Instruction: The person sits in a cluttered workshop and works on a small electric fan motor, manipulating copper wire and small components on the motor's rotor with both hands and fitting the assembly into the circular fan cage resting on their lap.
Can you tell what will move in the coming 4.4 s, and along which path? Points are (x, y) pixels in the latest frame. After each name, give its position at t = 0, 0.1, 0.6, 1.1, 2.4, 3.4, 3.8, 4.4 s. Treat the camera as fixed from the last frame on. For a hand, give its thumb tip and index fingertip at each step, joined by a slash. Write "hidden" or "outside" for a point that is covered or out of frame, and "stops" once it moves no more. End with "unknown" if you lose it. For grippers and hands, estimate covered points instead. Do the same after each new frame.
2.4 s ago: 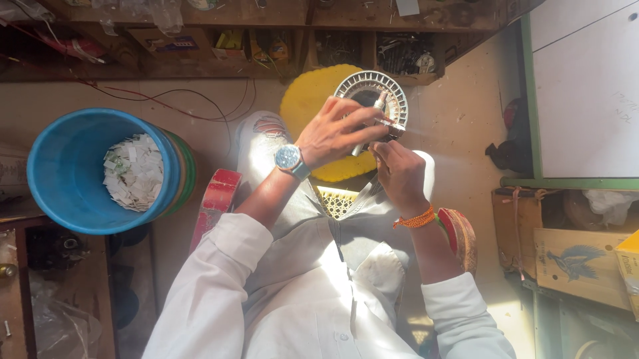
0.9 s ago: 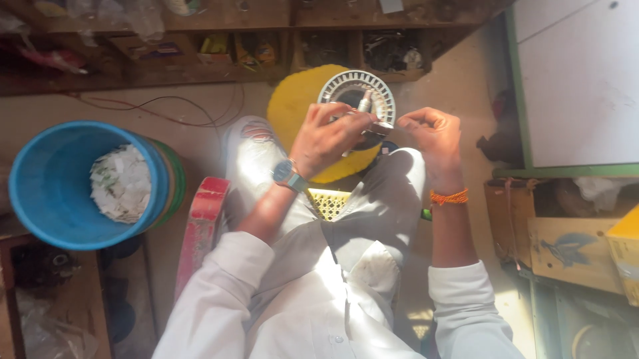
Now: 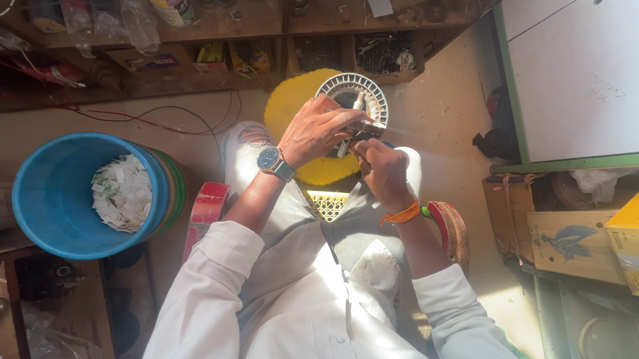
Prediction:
thin copper winding wire: (356, 143) (357, 143) (354, 140) (353, 109) (363, 135) (354, 157) (354, 117) (384, 113)
left hand: (348, 139)/(365, 114) (346, 138)/(364, 116) (348, 145)/(345, 142) (342, 128)/(338, 134) (356, 134)/(370, 111) (345, 160)/(348, 156) (339, 138)/(336, 139) (348, 137)/(348, 121)
right hand: (355, 153)/(356, 148) (354, 155)/(356, 148) (360, 141)/(363, 137) (361, 106)/(360, 104) (365, 142)/(366, 138) (357, 169)/(358, 165) (365, 107)/(364, 102) (392, 110)/(392, 107)

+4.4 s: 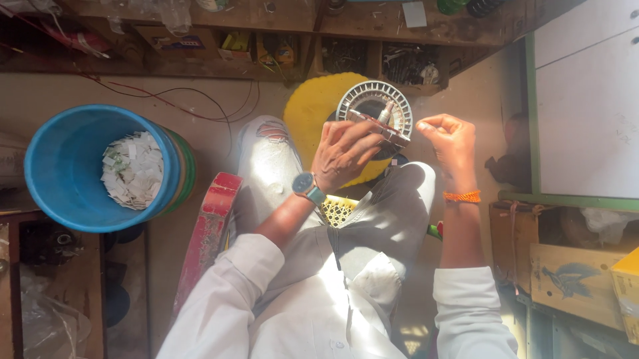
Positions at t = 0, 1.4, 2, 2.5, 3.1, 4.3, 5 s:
thin copper winding wire: (411, 129) (377, 164) (379, 130) (410, 131) (407, 155) (384, 145) (389, 120)
left hand: (374, 149)/(378, 133) (368, 154)/(388, 144) (363, 146)/(364, 146) (375, 145)/(370, 137) (384, 142)/(396, 121) (368, 151)/(369, 147) (370, 139)/(366, 144)
right hand: (421, 127)/(421, 123) (376, 181)/(372, 171) (391, 123)/(394, 119) (417, 129)/(416, 128) (411, 164)/(414, 161) (396, 143)/(402, 140) (395, 119)/(395, 119)

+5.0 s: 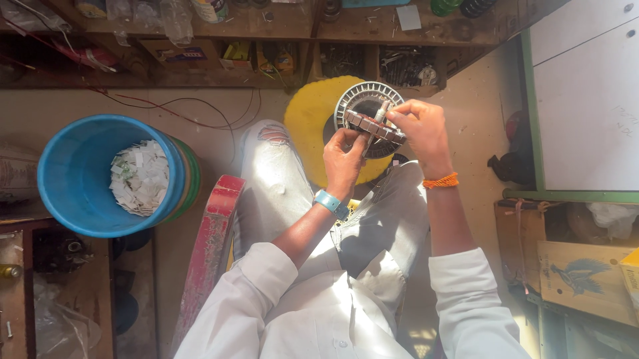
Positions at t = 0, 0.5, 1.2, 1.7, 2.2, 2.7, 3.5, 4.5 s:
thin copper winding wire: (383, 117) (412, 135) (388, 156) (367, 160) (374, 140) (384, 118) (400, 147) (371, 170)
left hand: (366, 136)/(363, 141) (378, 143)/(388, 120) (376, 136)/(392, 113) (366, 138)/(391, 115) (365, 149)/(364, 147) (368, 134)/(363, 138) (378, 137)/(396, 119) (365, 167)/(369, 162)
right hand: (389, 115)/(389, 115) (423, 138)/(423, 134) (388, 168)/(387, 161) (364, 173)/(362, 164) (382, 136)/(384, 132) (391, 116)/(389, 116) (403, 157)/(406, 152) (374, 184)/(375, 178)

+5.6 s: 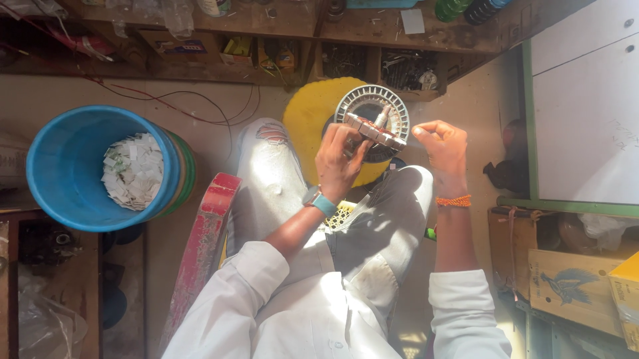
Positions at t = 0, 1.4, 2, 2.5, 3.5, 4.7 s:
thin copper winding wire: (408, 133) (367, 174) (373, 133) (399, 121) (389, 164) (380, 122)
left hand: (370, 140)/(358, 133) (362, 169)/(381, 151) (360, 145)/(362, 144) (366, 139)/(365, 139) (378, 144)/(385, 126) (365, 139)/(366, 144)
right hand: (416, 131)/(415, 129) (368, 191)/(372, 188) (386, 124)/(388, 120) (404, 120)/(403, 118) (385, 175)/(390, 171) (388, 119)/(387, 119)

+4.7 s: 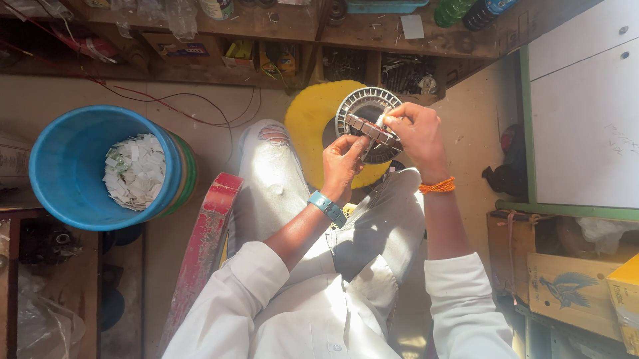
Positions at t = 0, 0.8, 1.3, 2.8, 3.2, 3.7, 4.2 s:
thin copper winding wire: (381, 123) (422, 134) (434, 150) (377, 125) (406, 134) (412, 154) (375, 163)
left hand: (367, 139)/(367, 144) (378, 140)/(354, 127) (382, 145)/(404, 120) (365, 144)/(362, 151) (371, 141)/(362, 137) (379, 144)/(402, 122) (373, 143)/(394, 133)
right hand: (389, 120)/(388, 120) (437, 130)/(437, 133) (459, 159)/(458, 158) (385, 118)/(386, 117) (413, 132)/(412, 134) (424, 161)/(425, 160) (375, 176)/(376, 170)

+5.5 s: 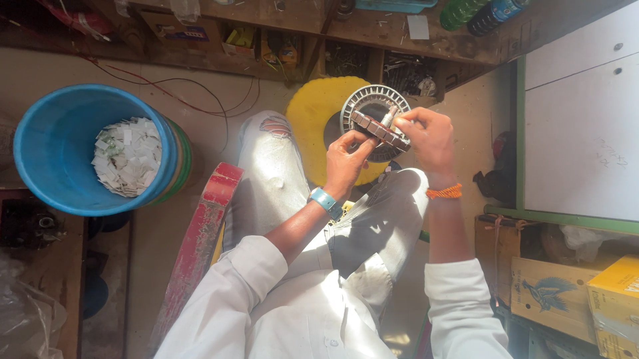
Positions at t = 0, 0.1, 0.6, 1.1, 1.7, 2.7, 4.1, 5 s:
thin copper winding wire: (390, 123) (403, 127) (425, 148) (401, 168) (377, 159) (423, 144) (373, 170) (401, 123)
left hand: (375, 141)/(374, 146) (375, 141)/(375, 144) (385, 148)/(408, 125) (389, 142)/(408, 127) (371, 158)/(369, 155) (392, 145)/(414, 119) (366, 168)/(372, 162) (375, 138)/(367, 138)
right hand: (399, 121)/(400, 121) (409, 128)/(408, 125) (442, 154)/(441, 153) (400, 180)/(400, 174) (388, 159)/(391, 157) (434, 145)/(432, 143) (376, 182)/(375, 175) (410, 123)/(408, 120)

